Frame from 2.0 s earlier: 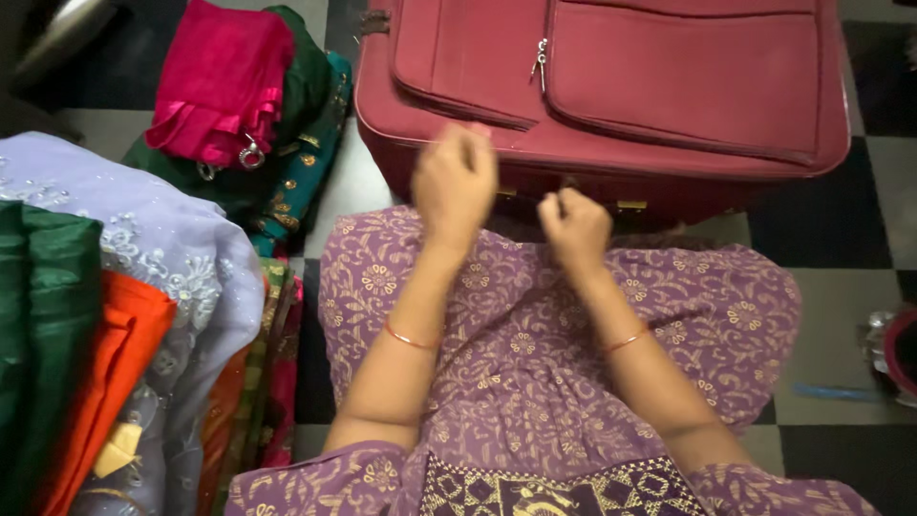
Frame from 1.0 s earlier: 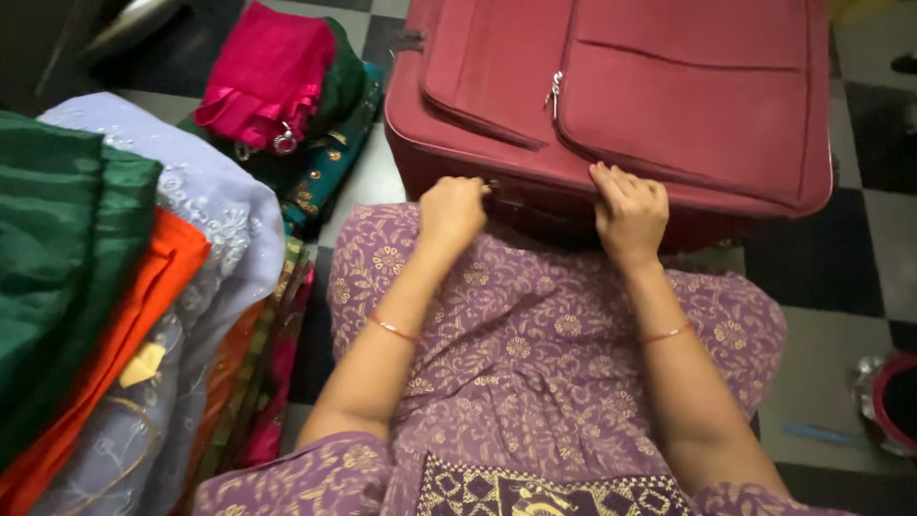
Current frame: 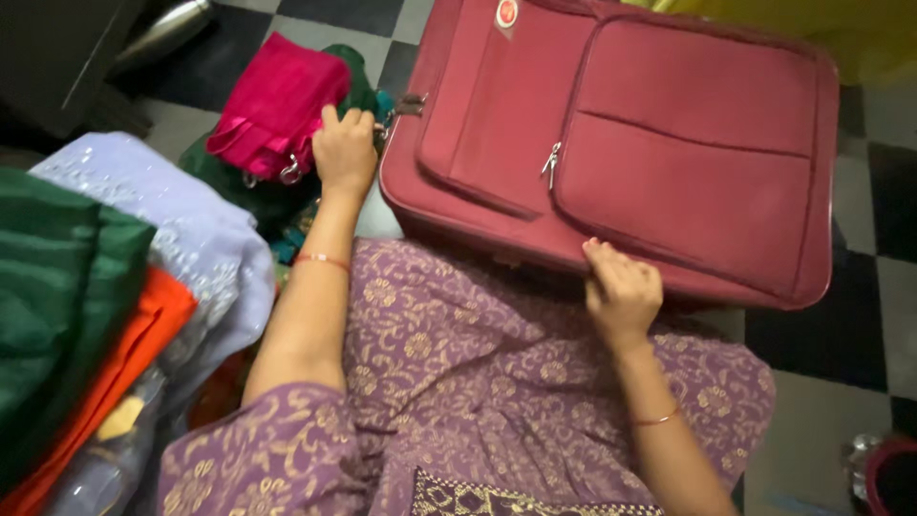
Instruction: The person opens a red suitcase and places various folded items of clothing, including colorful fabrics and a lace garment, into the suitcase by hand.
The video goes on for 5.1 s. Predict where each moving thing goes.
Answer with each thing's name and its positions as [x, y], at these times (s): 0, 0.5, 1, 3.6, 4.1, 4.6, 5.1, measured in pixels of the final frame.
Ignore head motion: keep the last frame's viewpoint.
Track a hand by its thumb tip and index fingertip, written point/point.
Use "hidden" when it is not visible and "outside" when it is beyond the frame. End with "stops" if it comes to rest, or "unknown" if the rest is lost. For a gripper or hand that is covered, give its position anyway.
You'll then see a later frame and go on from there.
red suitcase: [609, 151] [626, 135] [632, 128] [630, 152] [620, 150] [610, 165] [631, 179]
left hand: [371, 127]/[367, 127] [408, 43]/[412, 41] outside [530, 264]/[503, 276] [534, 252]/[507, 269] [525, 245]/[500, 259] [520, 246]/[497, 252]

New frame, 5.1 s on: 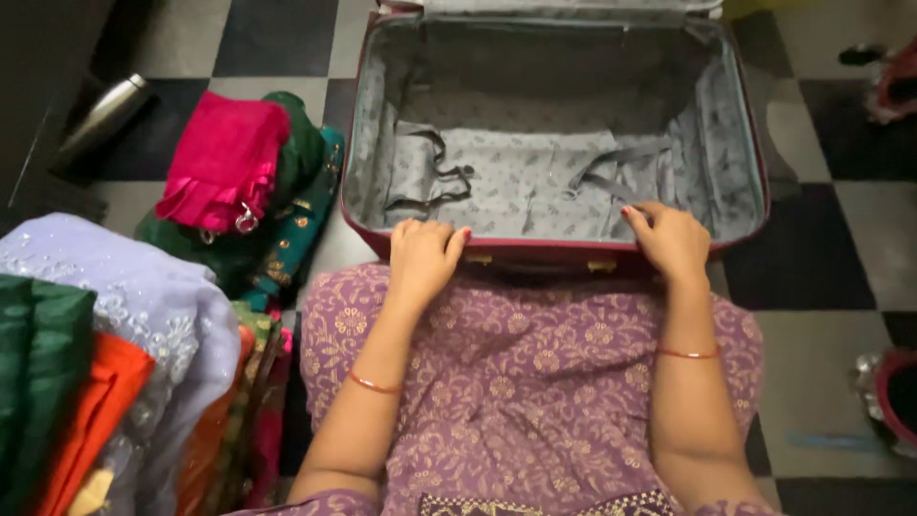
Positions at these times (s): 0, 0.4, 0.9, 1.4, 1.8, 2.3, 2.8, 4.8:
left hand: [466, 229]/[449, 240] [469, 229]/[446, 249] [463, 225]/[447, 240] [467, 166]/[442, 158] [466, 215]/[449, 205] [455, 161]/[430, 144] [389, 167]/[344, 162] [322, 157]/[325, 152]
right hand: [623, 208]/[633, 207] [590, 233]/[606, 249] [597, 226]/[603, 234] [604, 159]/[614, 151] [595, 205]/[601, 191] [598, 183]/[597, 151] [653, 168]/[659, 159] unknown

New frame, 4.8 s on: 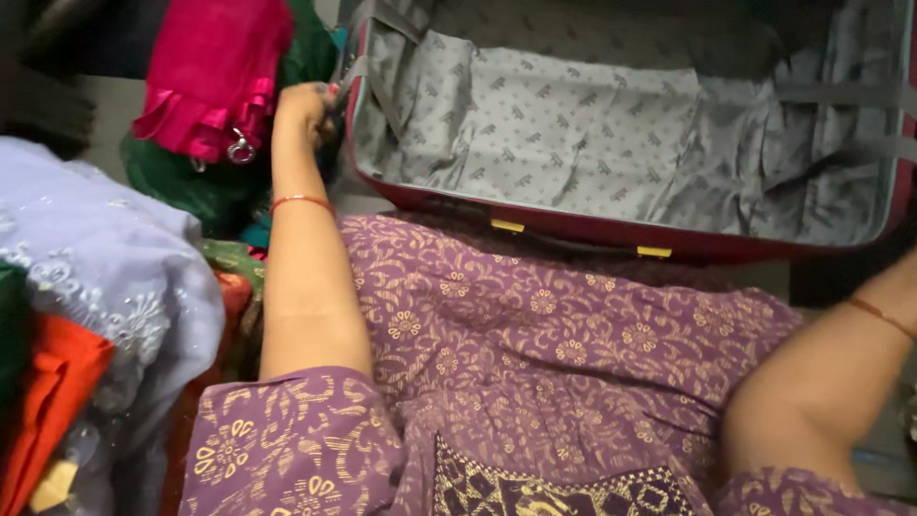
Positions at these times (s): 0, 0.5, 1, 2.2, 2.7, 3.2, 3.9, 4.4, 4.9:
left hand: [342, 87]/[346, 81] [369, 79]/[379, 75] [334, 26]/[338, 31] [301, 23]/[285, 23] [307, 18]/[293, 18] [310, 18]/[299, 19] [311, 22]/[306, 24] stops

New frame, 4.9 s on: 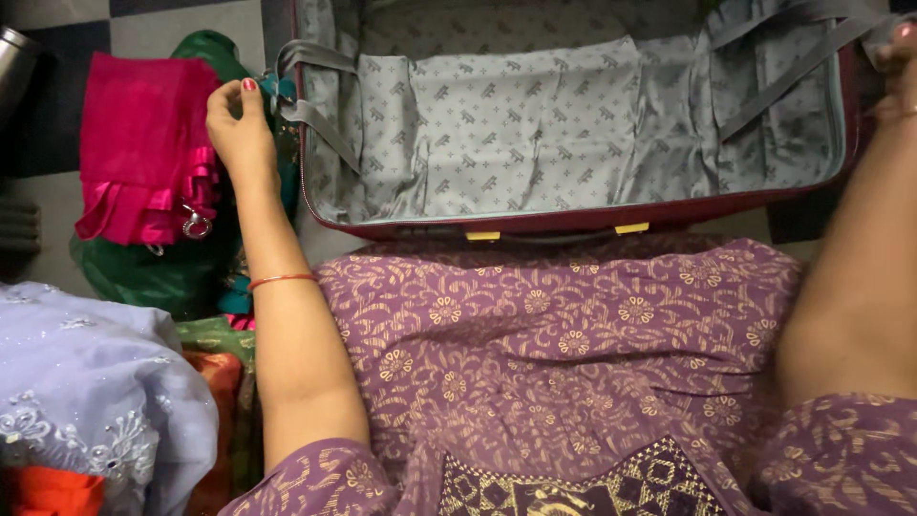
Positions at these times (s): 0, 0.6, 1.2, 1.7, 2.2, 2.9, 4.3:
folded pink garment with gold embroidery: [149, 149] [149, 149] [149, 149] [149, 149] [149, 149] [162, 159] [451, 146]
left hand: [250, 83]/[244, 84] [243, 88]/[234, 85] [295, 114]/[270, 99] [305, 186]/[285, 177] [284, 171]/[234, 154] [188, 158]/[151, 146] [441, 139]/[447, 119]

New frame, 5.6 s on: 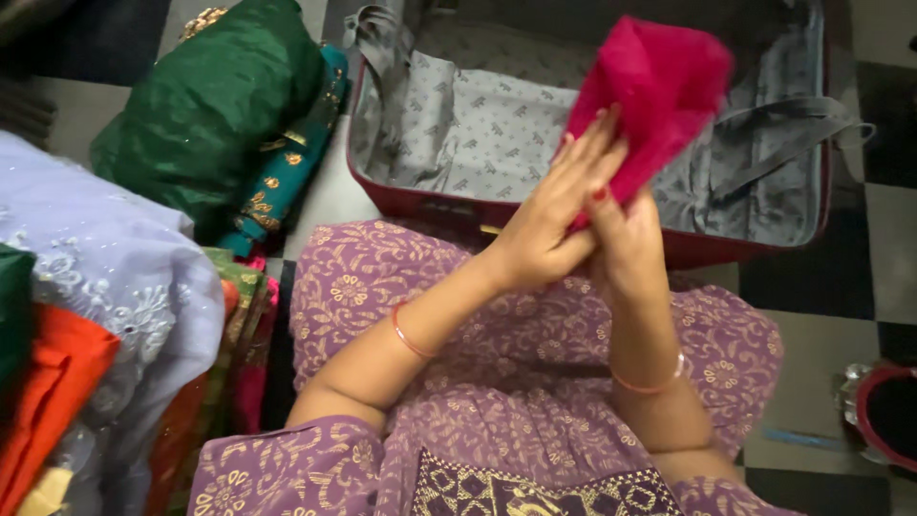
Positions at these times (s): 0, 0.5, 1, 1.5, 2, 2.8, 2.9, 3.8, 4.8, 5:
folded pink garment with gold embroidery: [642, 115] [529, 63] [502, 24] outside outside outside outside [489, 57] [670, 120] [668, 117]
left hand: [598, 221]/[612, 137] [386, 67]/[400, 45] [337, 67]/[336, 48] [348, 65]/[342, 47] [354, 60]/[349, 45] [401, 81]/[365, 66] [402, 80]/[358, 64] [408, 81]/[355, 60] [405, 99]/[372, 72] [407, 102]/[374, 70]
right hand: [599, 187]/[603, 135] [600, 63]/[589, 59] [546, 33]/[543, 31] [431, 77]/[445, 22] [437, 118]/[428, 65] [429, 121]/[490, 76] [438, 123]/[491, 78] [549, 65]/[560, 70] [695, 133]/[710, 117] [696, 127]/[720, 103]

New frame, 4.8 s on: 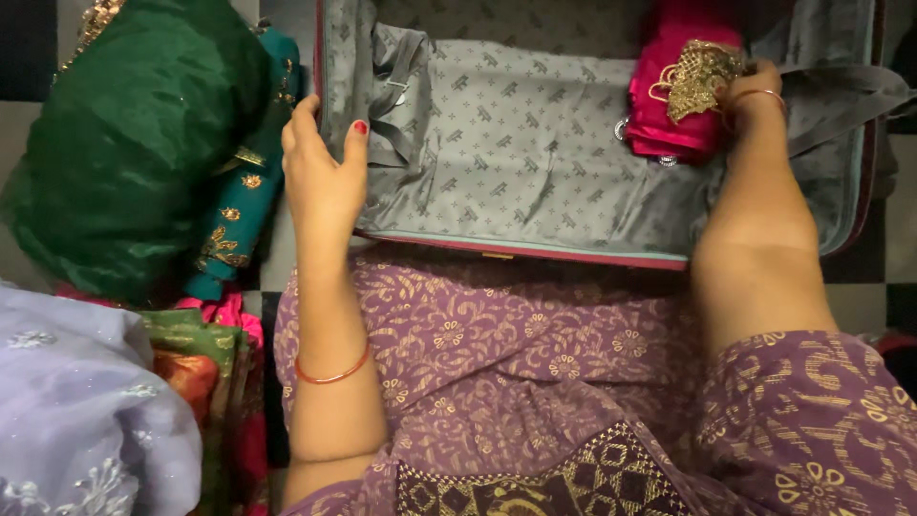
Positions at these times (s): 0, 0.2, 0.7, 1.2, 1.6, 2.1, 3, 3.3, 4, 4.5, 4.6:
folded pink garment with gold embroidery: [683, 83] [681, 80] [683, 72] [633, 52] [660, 54] [690, 87] stops
folded plain green satin fabric: outside outside outside outside outside outside outside outside outside [612, 299] [649, 304]
left hand: [358, 126]/[313, 97] [362, 129]/[315, 95] [374, 131]/[307, 89] [407, 135]/[346, 107] [418, 127]/[363, 105] [412, 124]/[369, 107] [285, 236]/[255, 210] outside outside [635, 466]/[613, 406] [655, 448]/[643, 390]
right hand: [712, 84]/[729, 62] [713, 78]/[741, 45] [715, 54]/[740, 37] [609, 65]/[663, 15] [617, 85]/[657, 20] [571, 110]/[594, 72] [566, 192]/[567, 185] [555, 196]/[557, 190] [502, 285]/[499, 272] [652, 381]/[603, 329] [675, 373]/[644, 324]

